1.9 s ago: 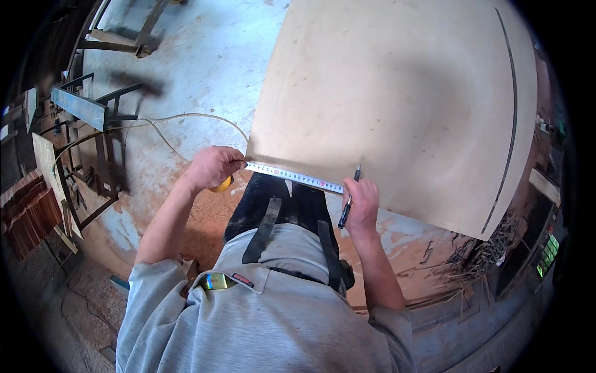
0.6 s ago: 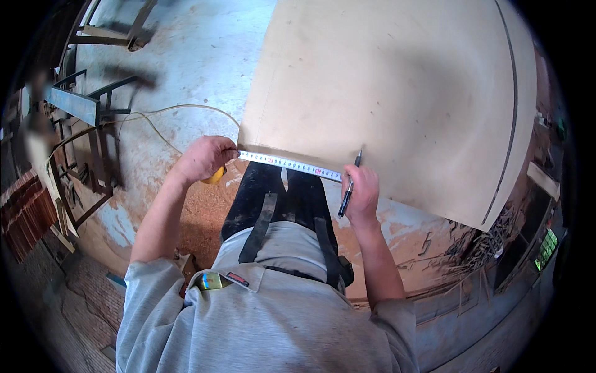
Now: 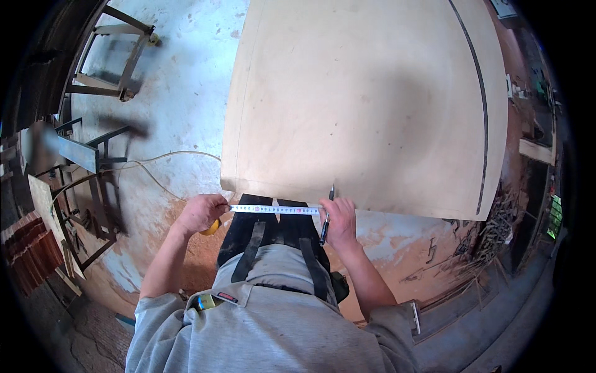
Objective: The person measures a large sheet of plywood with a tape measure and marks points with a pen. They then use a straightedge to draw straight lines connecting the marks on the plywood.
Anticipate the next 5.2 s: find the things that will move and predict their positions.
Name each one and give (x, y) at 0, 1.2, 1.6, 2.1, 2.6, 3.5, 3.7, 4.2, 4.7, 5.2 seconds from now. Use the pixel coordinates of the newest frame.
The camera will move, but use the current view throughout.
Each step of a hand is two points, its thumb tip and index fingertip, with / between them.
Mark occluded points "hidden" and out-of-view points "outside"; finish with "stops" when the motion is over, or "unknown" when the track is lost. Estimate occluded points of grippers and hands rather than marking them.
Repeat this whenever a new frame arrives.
yellow tape measure: (210, 227) (201, 191) stops
black pen: (328, 215) (311, 188) (313, 189) (313, 189) (312, 189) (317, 175) (314, 176) stops
left hand: (225, 208)/(225, 206) (219, 172)/(219, 170) stops
right hand: (321, 211)/(322, 203) (306, 183)/(304, 174) (308, 184)/(307, 175) (308, 185)/(306, 175) (307, 185)/(306, 175) (299, 168)/(297, 168) (296, 172)/(296, 171) (294, 176)/(296, 175) stops

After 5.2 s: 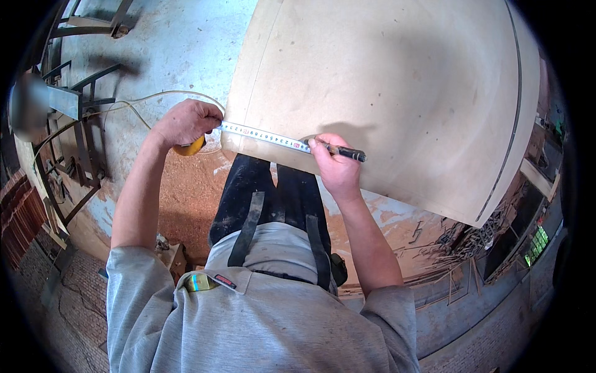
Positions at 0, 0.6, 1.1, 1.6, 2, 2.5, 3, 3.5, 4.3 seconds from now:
yellow tape measure: (189, 146) (189, 147) (190, 146) (190, 147) (191, 147) (191, 147) (190, 147) (190, 147) (225, 227)
black pen: (334, 149) (336, 149) (326, 150) (318, 147) (318, 147) (317, 147) (316, 147) (316, 148) (401, 201)
left hand: (216, 124)/(217, 123) (217, 124)/(219, 122) (217, 124)/(218, 123) (218, 126)/(220, 123) (217, 124)/(218, 123) (218, 125)/(220, 123) (218, 125)/(220, 123) (217, 125)/(218, 123) (253, 210)/(253, 211)
right hand: (311, 143)/(315, 143) (313, 141)/(315, 141) (307, 144)/(309, 139) (299, 143)/(301, 138) (296, 143)/(300, 138) (296, 144)/(300, 138) (296, 144)/(301, 137) (296, 144)/(301, 138) (398, 190)/(395, 181)

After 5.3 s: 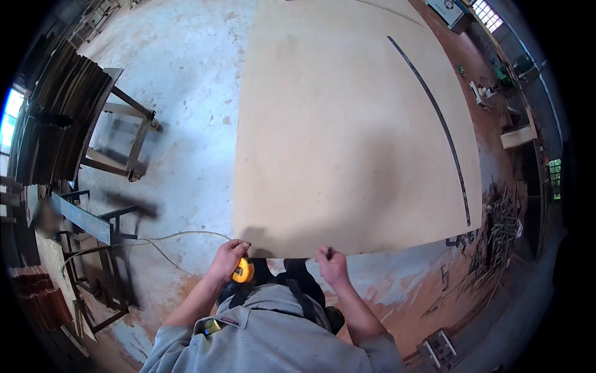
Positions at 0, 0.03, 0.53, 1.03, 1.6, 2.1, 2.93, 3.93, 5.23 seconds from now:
yellow tape measure: (242, 270) (242, 265) (188, 200) (270, 148) (271, 101) (261, 93) (269, 90) (313, 306) (438, 183)
black pen: (329, 253) (309, 255) (209, 203) (291, 156) (285, 121) (256, 120) (260, 116) (302, 324) (449, 183)
clear plastic T-square: (382, 8) (382, 8) (382, 8) (382, 8) (382, 8) outside outside (334, 50) (310, 132)
left hand: (247, 241)/(251, 244) (246, 238)/(250, 242) (194, 186)/(201, 187) (168, 130)/(172, 133) (236, 24)/(238, 22) outside outside (327, 64)/(313, 67) (330, 188)/(309, 182)
right hand: (310, 252)/(309, 251) (297, 253)/(298, 251) (194, 208)/(204, 205) (274, 152)/(284, 154) (274, 109)/(281, 117) (263, 104)/(262, 121) (265, 103)/(260, 116) (307, 309)/(313, 312) (440, 183)/(439, 179)

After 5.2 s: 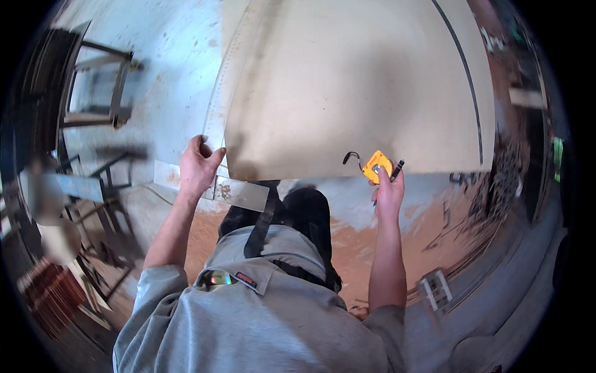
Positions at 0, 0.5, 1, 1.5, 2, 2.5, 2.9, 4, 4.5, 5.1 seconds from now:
yellow tape measure: (377, 167) (402, 105) (398, 109) (393, 113) stops
black pen: (397, 171) (417, 97) (392, 86) (304, 84) (311, 83) (313, 84) (312, 84) (317, 84) (320, 92) (286, 131)
clear plastic T-square: (226, 79) (282, 104) (290, 102) (294, 95) (297, 95) (296, 96) (298, 95) (296, 98) (295, 98) (291, 89)
left hand: (222, 150)/(205, 140) (299, 182)/(274, 169) (292, 206)/(269, 210) (308, 188)/(306, 185) (311, 185)/(306, 177) (309, 184)/(304, 181) (309, 187)/(305, 181) stops
right hand: (382, 167)/(386, 160) (407, 99)/(408, 98) (382, 94)/(382, 94) (301, 95)/(306, 95) (308, 95)/(310, 94) (310, 97)/(313, 94) (310, 97)/(312, 95) (313, 95)/(310, 94) (307, 75)/(306, 95) (277, 145)/(285, 144)

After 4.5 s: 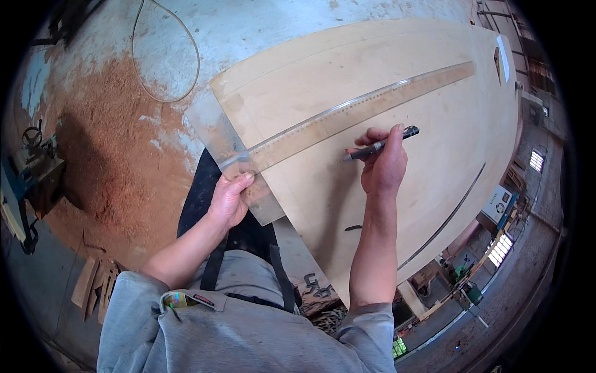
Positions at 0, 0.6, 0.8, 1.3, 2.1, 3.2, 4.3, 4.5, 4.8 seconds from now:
black pen: (381, 145) (326, 123) (309, 121) (298, 121) (319, 110) (394, 125) (400, 125) stops
clear plastic T-square: (349, 114) (358, 107) (355, 109) (353, 111) (361, 107) (351, 116) (358, 108) stops
right hand: (395, 125)/(368, 128) (304, 119)/(306, 128) (287, 120)/(291, 130) (276, 125)/(285, 132) (299, 114)/(307, 119) (385, 114)/(397, 105) (386, 115)/(403, 101) stops

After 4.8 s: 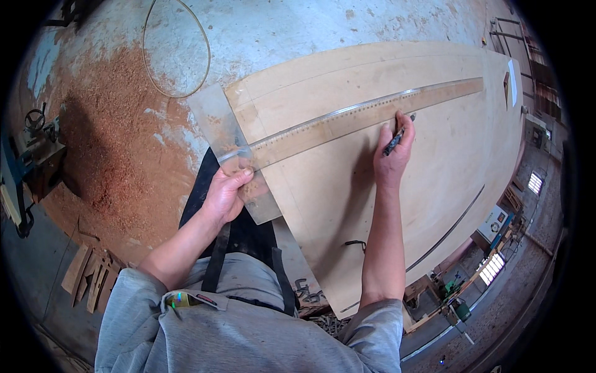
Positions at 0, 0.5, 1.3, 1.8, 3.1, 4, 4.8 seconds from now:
yellow tape measure: (379, 237) (379, 237) (379, 237) (379, 237) (377, 238) (364, 277) (375, 286)
black pen: (398, 137) (322, 119) (344, 98) (384, 87) (373, 239) (363, 278) (371, 275)
clear plastic T-square: (358, 117) (366, 113) (358, 114) (364, 115) (387, 149) (379, 192) (361, 214)
left hand: (251, 171)/(251, 161) (250, 171)/(251, 159) (251, 171)/(249, 161) (249, 171)/(247, 156) (275, 235)/(282, 218) (288, 251)/(290, 245) (296, 267)/(296, 262)
right hand: (387, 127)/(403, 114) (301, 114)/(300, 124) (324, 99)/(327, 107) (369, 85)/(373, 97) (362, 230)/(382, 233) (360, 272)/(371, 275) (368, 271)/(379, 273)

